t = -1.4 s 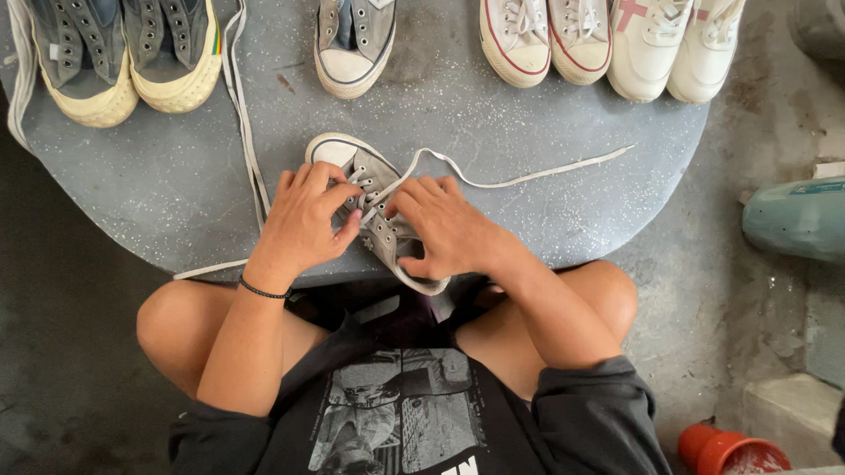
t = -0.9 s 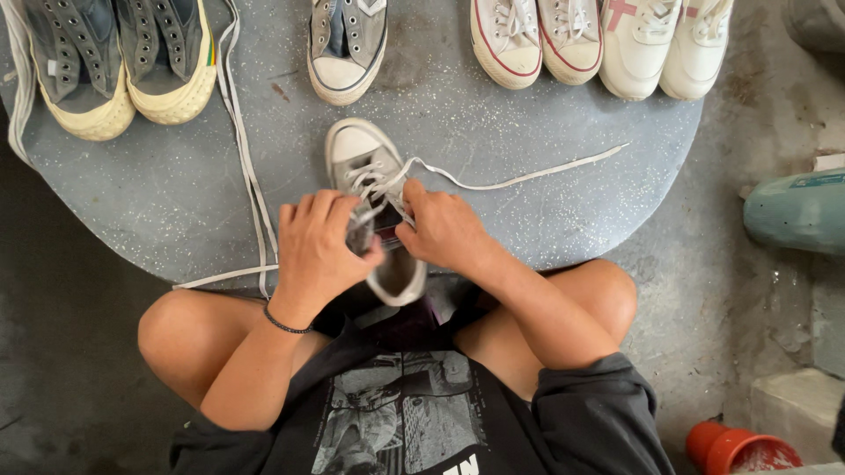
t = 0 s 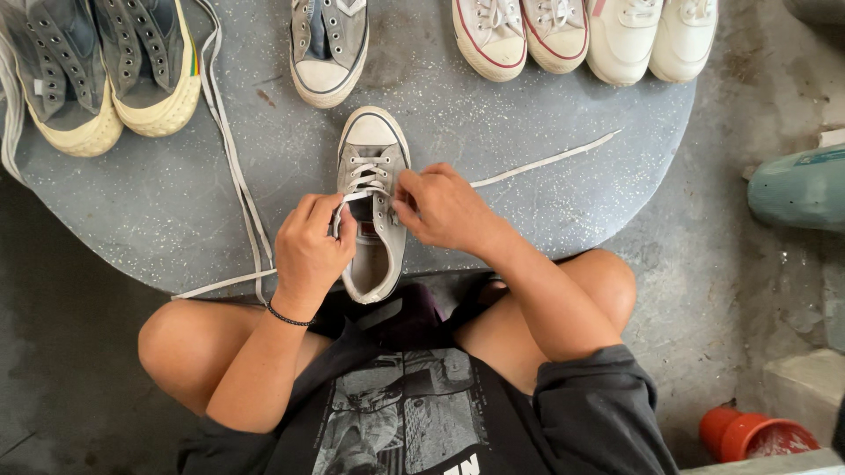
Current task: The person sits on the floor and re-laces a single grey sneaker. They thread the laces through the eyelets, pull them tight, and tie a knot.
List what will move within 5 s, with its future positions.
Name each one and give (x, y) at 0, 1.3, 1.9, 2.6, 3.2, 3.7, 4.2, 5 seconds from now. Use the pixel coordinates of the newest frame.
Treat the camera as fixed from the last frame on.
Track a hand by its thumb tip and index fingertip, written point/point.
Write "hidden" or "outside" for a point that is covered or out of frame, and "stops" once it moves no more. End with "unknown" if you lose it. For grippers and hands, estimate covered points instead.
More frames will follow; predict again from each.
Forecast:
white shoelace: (372, 190) (370, 189) (382, 178) (399, 172) (383, 177) (383, 177) (383, 174) (376, 173)
left hand: (344, 208)/(340, 198) (313, 200)/(311, 187) (359, 233)/(365, 217) (375, 213)/(367, 209) (378, 209)/(375, 197) stops
right hand: (396, 208)/(401, 199) (471, 171)/(472, 179) (554, 135)/(557, 135) (695, 112)/(680, 138) (392, 161)/(402, 185) (395, 159)/(402, 184) (392, 150)/(399, 179) (379, 175)/(400, 185)

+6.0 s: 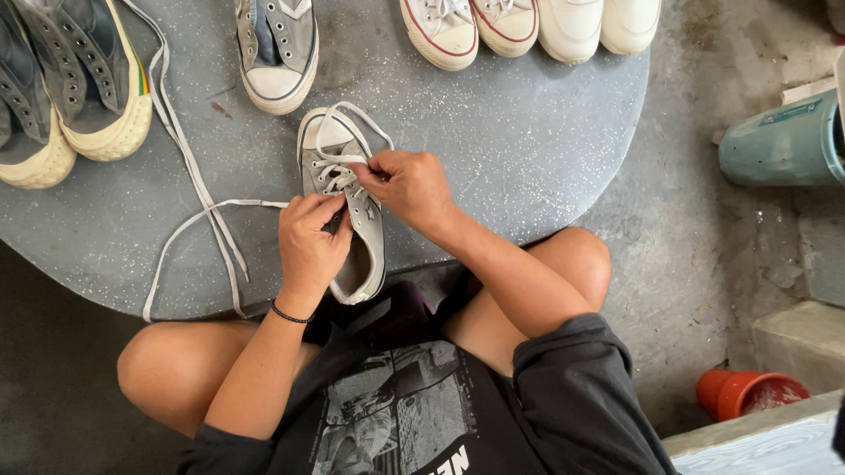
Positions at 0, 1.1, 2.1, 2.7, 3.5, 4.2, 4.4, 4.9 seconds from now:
white shoelace: (343, 172) (348, 204) (314, 214) (328, 194) (328, 194) (328, 194) (327, 198) (322, 214)
left hand: (350, 210)/(346, 196) (280, 259)/(275, 258) (81, 341)/(40, 330) (334, 238)/(328, 205) (316, 237)/(315, 202) (336, 236)/(319, 228) (323, 210)/(312, 187) (324, 226)/(318, 224)
right hand: (353, 165)/(372, 171) (444, 120)/(449, 128) (358, 235)/(377, 211) (359, 230)/(371, 216) (376, 219)/(394, 222) stops

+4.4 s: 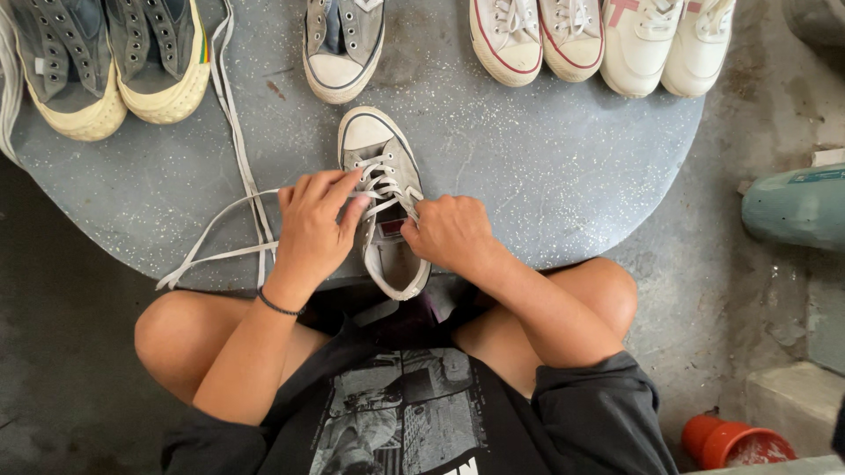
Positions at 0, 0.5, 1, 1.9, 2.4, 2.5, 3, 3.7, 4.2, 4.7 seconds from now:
white shoelace: (376, 190) (369, 206) (372, 200) (372, 200) (372, 200) (372, 200) (381, 213) (372, 222) (361, 234) (362, 216)
left hand: (365, 201)/(358, 176) (359, 216)/(354, 213) (333, 193)/(339, 184) (394, 235)/(371, 182) (361, 238)/(359, 210) (362, 241)/(358, 220) (380, 231)/(374, 216) (371, 220)/(372, 209) (376, 242)/(367, 214) (360, 219)/(375, 212)
right hand: (409, 220)/(429, 224) (410, 218)/(428, 220) (402, 221)/(418, 202) (406, 225)/(401, 195) (415, 223)/(407, 195) (414, 224)/(410, 200) (411, 225)/(396, 196) (408, 266)/(399, 252) (758, 357)/(702, 339) (418, 249)/(419, 240)

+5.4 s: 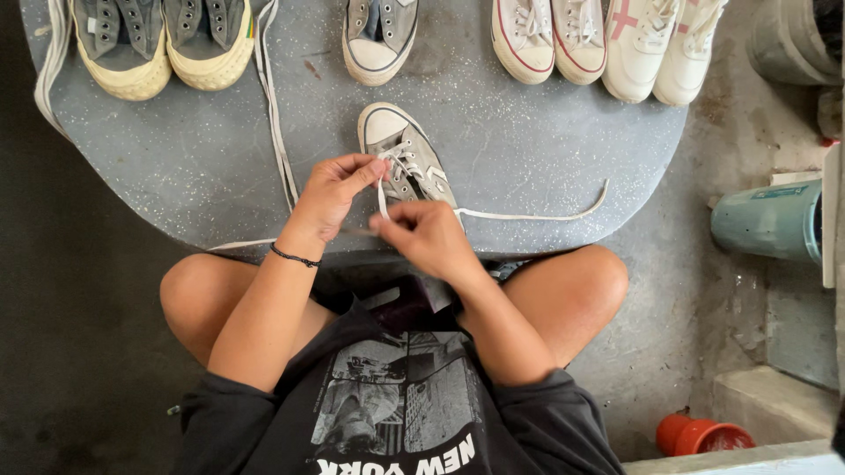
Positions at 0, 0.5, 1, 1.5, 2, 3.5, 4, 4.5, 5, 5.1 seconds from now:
white shoelace: (385, 183) (395, 177) (385, 184) (395, 187) (385, 172) (373, 145) (365, 143) (362, 142) (384, 158) (386, 162)
left hand: (379, 166)/(387, 168) (382, 165)/(389, 167) (380, 161)/(386, 166) (358, 141)/(366, 145) (380, 194)/(389, 184) (388, 181)/(387, 145) (382, 185)/(358, 122) (241, 132)/(234, 105) (389, 185)/(386, 170) (377, 180)/(376, 171)
right hand: (374, 220)/(381, 226) (423, 227)/(441, 200) (382, 244)/(393, 244) (470, 289)/(456, 290) (385, 201)/(394, 197) (400, 181)/(397, 164) (407, 180)/(392, 160) (407, 181)/(399, 167) (396, 185)/(395, 169) (404, 189)/(400, 175)

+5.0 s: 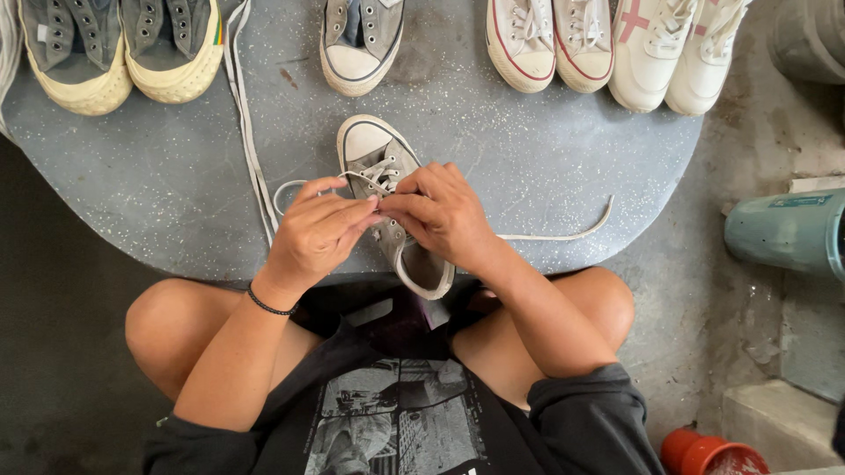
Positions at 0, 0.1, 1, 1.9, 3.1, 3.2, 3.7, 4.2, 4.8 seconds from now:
white shoelace: (370, 193) (373, 195) (375, 189) (406, 195) (404, 194) (404, 194) (404, 194) (400, 196) (402, 210)
left hand: (377, 216)/(374, 202) (365, 211)/(363, 202) (356, 215)/(365, 207) (400, 244)/(365, 154) (366, 223)/(366, 193) (369, 218)/(372, 195) (363, 213)/(365, 192) (358, 209)/(367, 184) (349, 207)/(354, 182)
right hand: (386, 216)/(383, 201) (394, 220)/(389, 207) (394, 221)/(387, 206) (464, 180)/(465, 168) (402, 223)/(423, 214) (400, 221)/(422, 219) (404, 230)/(433, 218) (417, 208)/(412, 198) (411, 241)/(437, 205)

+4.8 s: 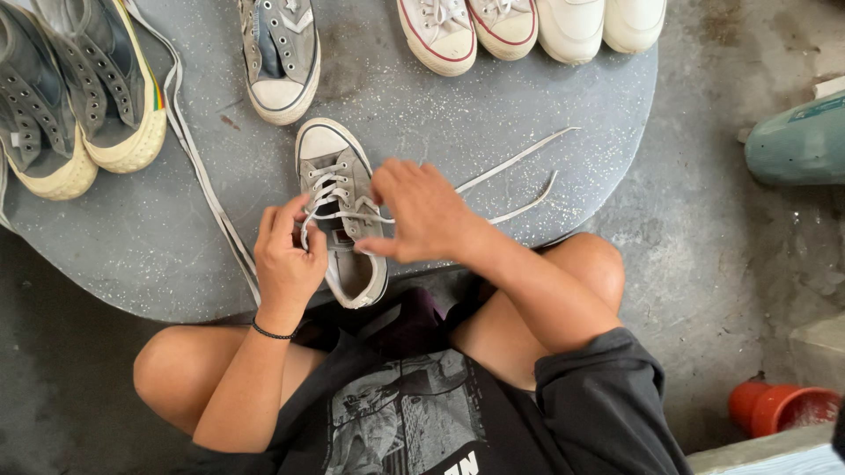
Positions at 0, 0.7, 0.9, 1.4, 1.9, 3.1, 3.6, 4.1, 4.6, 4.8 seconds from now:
white shoelace: (353, 215) (354, 217) (350, 218) (347, 223) (284, 258) (242, 264) (169, 243) (70, 282) (37, 311) (49, 303)
left hand: (309, 223)/(306, 199) (310, 225)/(311, 200) (310, 224)/(310, 201) (330, 232)/(307, 194) (310, 223)/(305, 212) (183, 270)/(156, 246) (149, 235)/(161, 215) (73, 293)/(63, 263) (26, 309)/(5, 295) (32, 302)/(48, 294)
right hand: (367, 243)/(387, 203) (363, 288)/(379, 277) (371, 292)/(380, 276) (371, 255)/(364, 241) (175, 241)/(75, 222) (230, 238)/(225, 233) (173, 239)/(181, 240) (83, 276)/(83, 275) (42, 296)/(20, 293) (45, 304)/(21, 293)

